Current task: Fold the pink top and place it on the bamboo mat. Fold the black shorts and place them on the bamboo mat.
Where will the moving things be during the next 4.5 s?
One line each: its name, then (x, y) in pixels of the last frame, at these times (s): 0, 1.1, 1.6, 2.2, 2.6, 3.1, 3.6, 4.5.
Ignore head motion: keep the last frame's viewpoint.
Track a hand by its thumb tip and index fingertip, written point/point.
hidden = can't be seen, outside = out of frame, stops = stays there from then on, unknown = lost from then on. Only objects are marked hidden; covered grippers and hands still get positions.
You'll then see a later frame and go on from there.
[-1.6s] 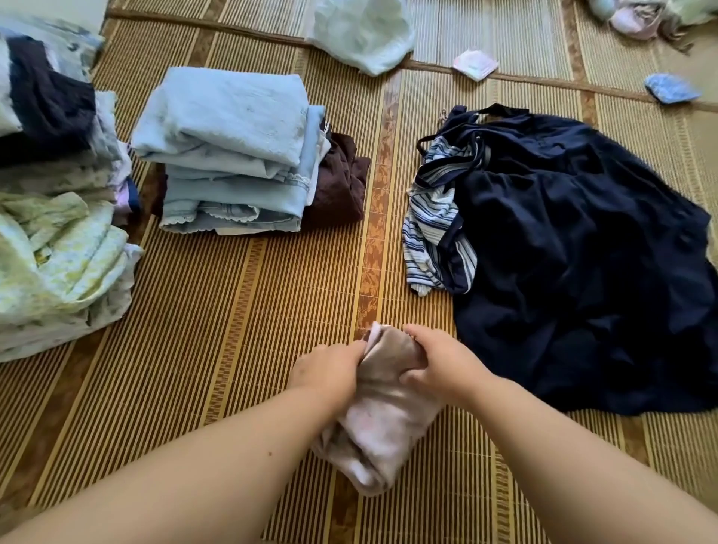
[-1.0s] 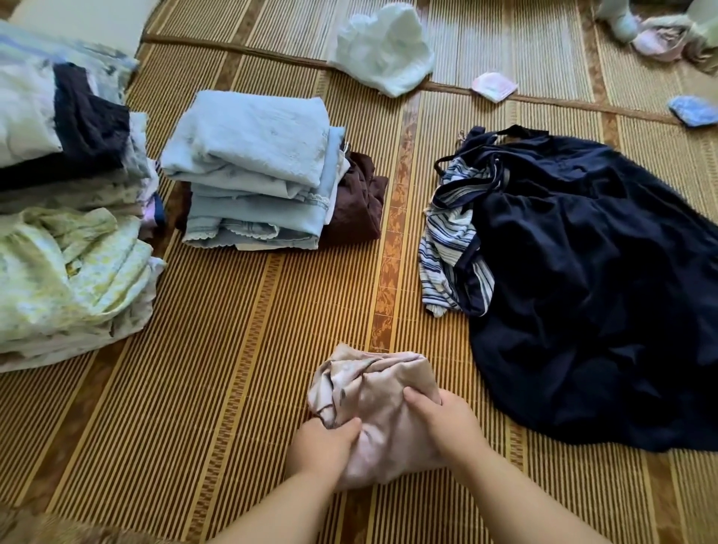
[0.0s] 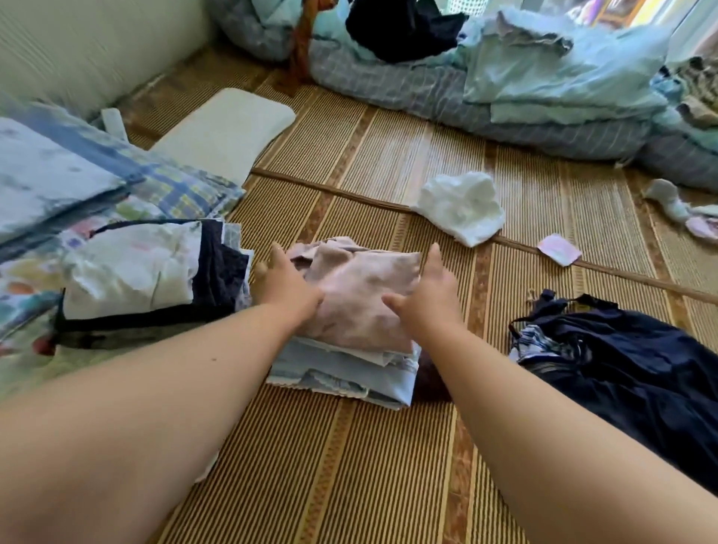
pink top: (357, 294) (384, 312) stops
black shorts: (639, 421) (639, 421) outside outside outside outside outside hidden
left hand: (319, 286)/(276, 244) (569, 434)/(571, 385) (647, 462)/(564, 416) outside outside outside outside unknown
right hand: (387, 292)/(433, 241) (615, 459)/(682, 437) outside outside outside outside outside unknown

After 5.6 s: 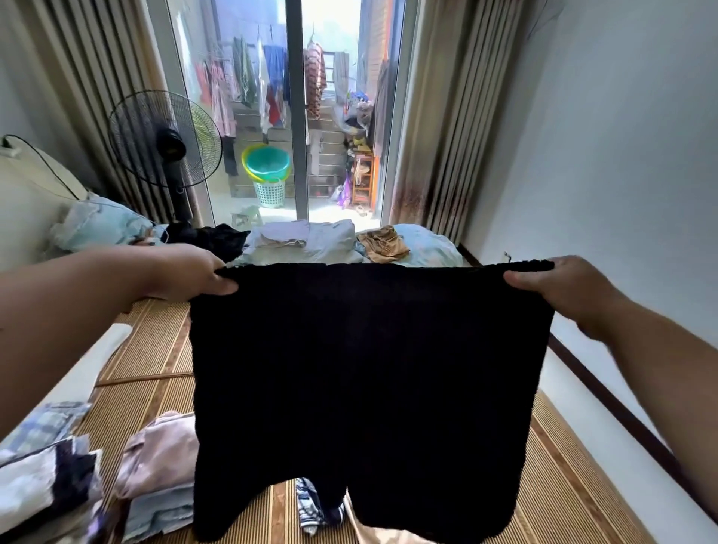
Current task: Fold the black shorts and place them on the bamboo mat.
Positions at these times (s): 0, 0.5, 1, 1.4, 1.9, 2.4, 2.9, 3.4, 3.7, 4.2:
black shorts: (365, 381) (376, 413) (376, 406) (451, 410) (411, 436) (398, 364) (390, 514) outside outside (374, 542)
left hand: (235, 284)/(219, 286) (372, 277)/(373, 292) (368, 273)/(362, 248) (386, 423)/(412, 389) (381, 343)/(389, 335) (375, 326)/(372, 313) outside/(363, 539) outside/(365, 537) (354, 502)/(342, 473) outside
right hand: (496, 284)/(508, 286) (394, 291)/(393, 300) (399, 289)/(392, 260) (452, 268)/(444, 264) (473, 361)/(455, 321) (455, 346)/(450, 339) outside outside (424, 510)/(427, 488) outside/(378, 532)

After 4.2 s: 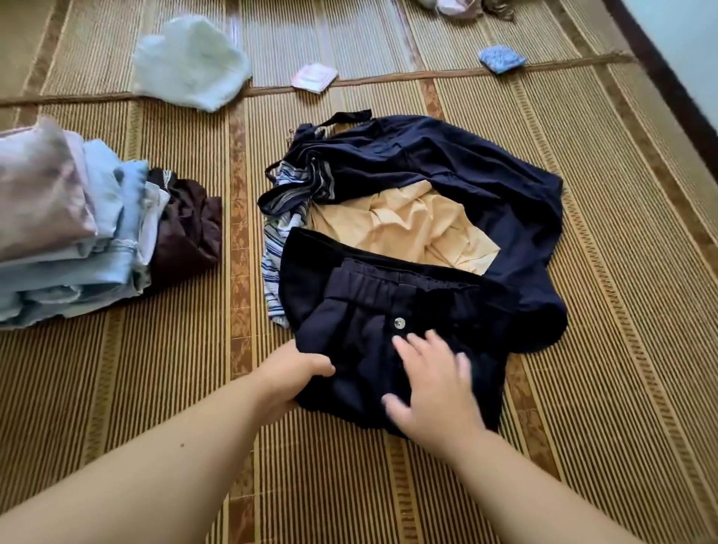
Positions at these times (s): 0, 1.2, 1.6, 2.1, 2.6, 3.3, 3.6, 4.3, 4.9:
black shorts: (387, 342) (477, 421) (472, 413) (464, 414) (411, 301) outside outside (89, 205) (44, 197)
left hand: (332, 373)/(337, 351) (464, 417)/(498, 385) (467, 441)/(469, 375) (427, 397)/(398, 347) (367, 368)/(342, 296) outside outside outside outside
right hand: (380, 393)/(394, 330) (491, 475)/(501, 511) (532, 418)/(543, 415) (506, 411)/(516, 404) (433, 344)/(379, 285) outside outside/(10, 42) (88, 170)/(106, 140) outside/(24, 81)

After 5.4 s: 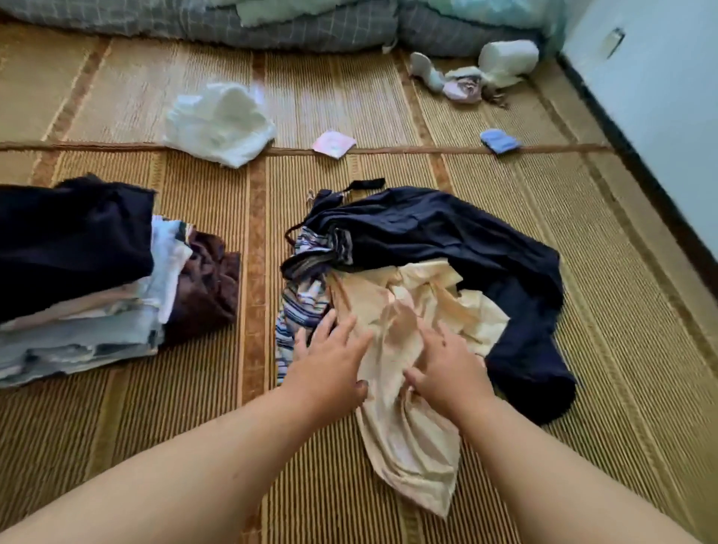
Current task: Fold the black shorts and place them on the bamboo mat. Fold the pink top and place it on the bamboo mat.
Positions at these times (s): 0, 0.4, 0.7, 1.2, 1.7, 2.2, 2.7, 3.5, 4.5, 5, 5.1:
peach-beige garment: (404, 359) (408, 353) (385, 402) (432, 388) hidden hidden hidden hidden hidden hidden hidden
left hand: (368, 377)/(372, 323) (407, 392)/(415, 383) (367, 468)/(368, 472) (436, 485)/(402, 408) unknown
right hand: (401, 363)/(419, 312) (448, 354)/(464, 326) (459, 342)/(472, 336) (545, 260)/(498, 270) unknown

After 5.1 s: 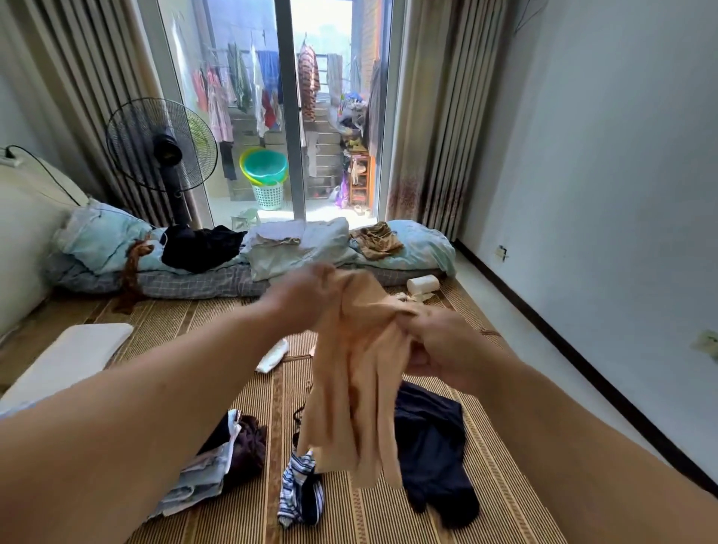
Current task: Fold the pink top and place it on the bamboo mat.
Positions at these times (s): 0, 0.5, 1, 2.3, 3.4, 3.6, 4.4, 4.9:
peach-beige garment: (359, 370) (403, 366) (385, 390) (360, 345) (384, 330) (388, 353) (380, 352) (379, 456)
left hand: (340, 280)/(333, 278) (338, 371)/(338, 388) (381, 286)/(386, 292) (290, 262)/(286, 259) (345, 283)/(342, 273) (344, 266)/(333, 260) (359, 294)/(358, 297) (352, 455)/(352, 448)
right hand: (393, 318)/(389, 327) (438, 243)/(421, 242) (371, 340)/(380, 289) (459, 233)/(450, 241) (394, 223)/(384, 218) (423, 240)/(414, 238) (416, 311)/(413, 318) (409, 484)/(407, 497)

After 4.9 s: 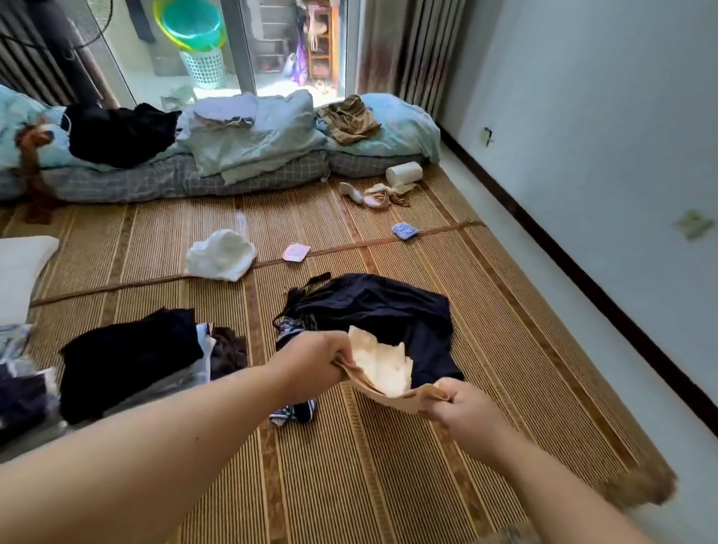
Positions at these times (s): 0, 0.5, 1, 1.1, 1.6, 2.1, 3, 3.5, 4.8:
peach-beige garment: (384, 372) (364, 456) (366, 439) (366, 436) (361, 462) (357, 446) (347, 396) (291, 378) (122, 350)
left hand: (350, 373)/(351, 367) (333, 490)/(332, 490) (347, 450)/(340, 431) (355, 484)/(351, 469) (336, 522)/(337, 528) (330, 445)/(300, 452) (335, 433)/(325, 422) (262, 416)/(280, 423) (105, 381)/(116, 342)
right hand: (420, 399)/(419, 412) (401, 499)/(394, 504) (387, 425)/(388, 424) (376, 473)/(379, 467) (393, 501)/(395, 510) (378, 441)/(401, 430) (360, 384)/(356, 387) (305, 368)/(297, 372) (150, 356)/(153, 328)

